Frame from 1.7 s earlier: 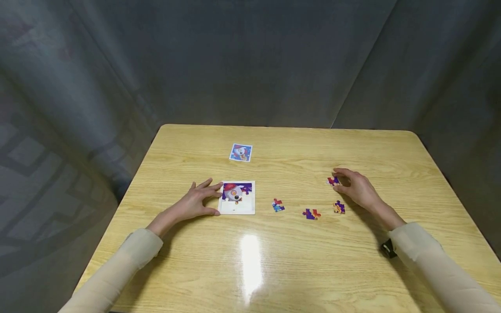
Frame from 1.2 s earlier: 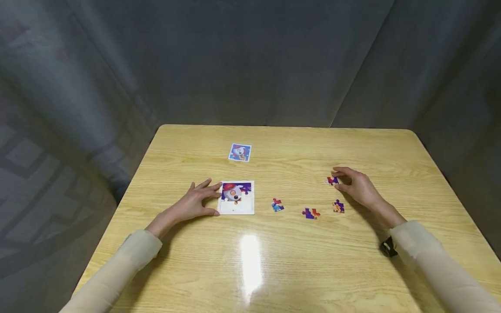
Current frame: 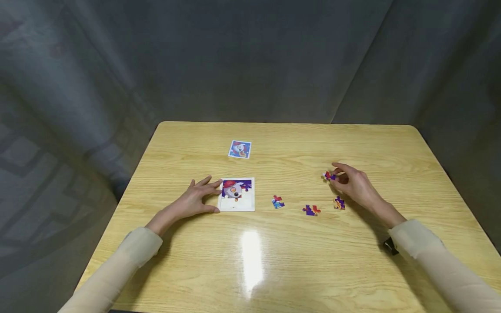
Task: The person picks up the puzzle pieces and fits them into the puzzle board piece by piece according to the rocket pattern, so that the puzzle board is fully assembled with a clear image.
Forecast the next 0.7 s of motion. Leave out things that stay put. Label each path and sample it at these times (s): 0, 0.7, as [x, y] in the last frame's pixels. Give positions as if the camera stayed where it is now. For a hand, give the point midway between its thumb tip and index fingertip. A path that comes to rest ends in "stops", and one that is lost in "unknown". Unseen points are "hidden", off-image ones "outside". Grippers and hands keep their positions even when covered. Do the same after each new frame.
red and purple puzzle piece: [330, 176] [314, 173]
right hand: [337, 174] [321, 173]

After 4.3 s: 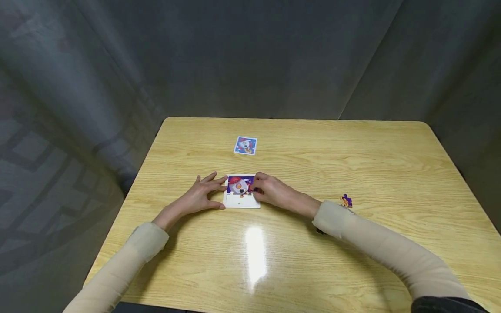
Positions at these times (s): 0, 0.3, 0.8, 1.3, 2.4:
right hand: [254, 194] [253, 194] [252, 194] [252, 195] [262, 185]

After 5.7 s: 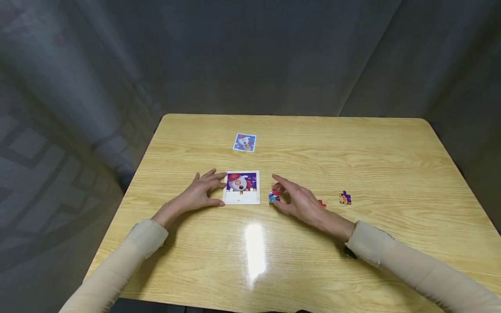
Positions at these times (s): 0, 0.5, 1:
blue and red puzzle piece: [275, 197] [265, 192] [254, 189]
right hand: [276, 191] [266, 186] [255, 184]

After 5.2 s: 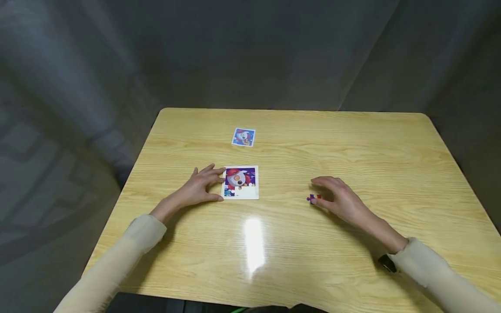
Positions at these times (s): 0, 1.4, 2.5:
right hand: [317, 192] [320, 202] [318, 203]

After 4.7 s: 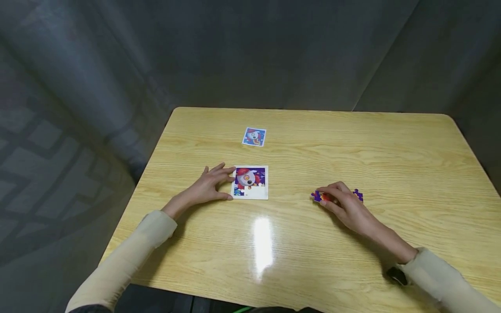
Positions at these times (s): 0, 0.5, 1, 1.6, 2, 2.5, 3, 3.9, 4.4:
purple, orange and red puzzle piece: [320, 197] [308, 185] [290, 180] [273, 178] [264, 178] [257, 185] [250, 189] stops
right hand: [324, 198] [313, 187] [293, 181] [274, 178] [266, 180] [258, 185] [250, 189] stops

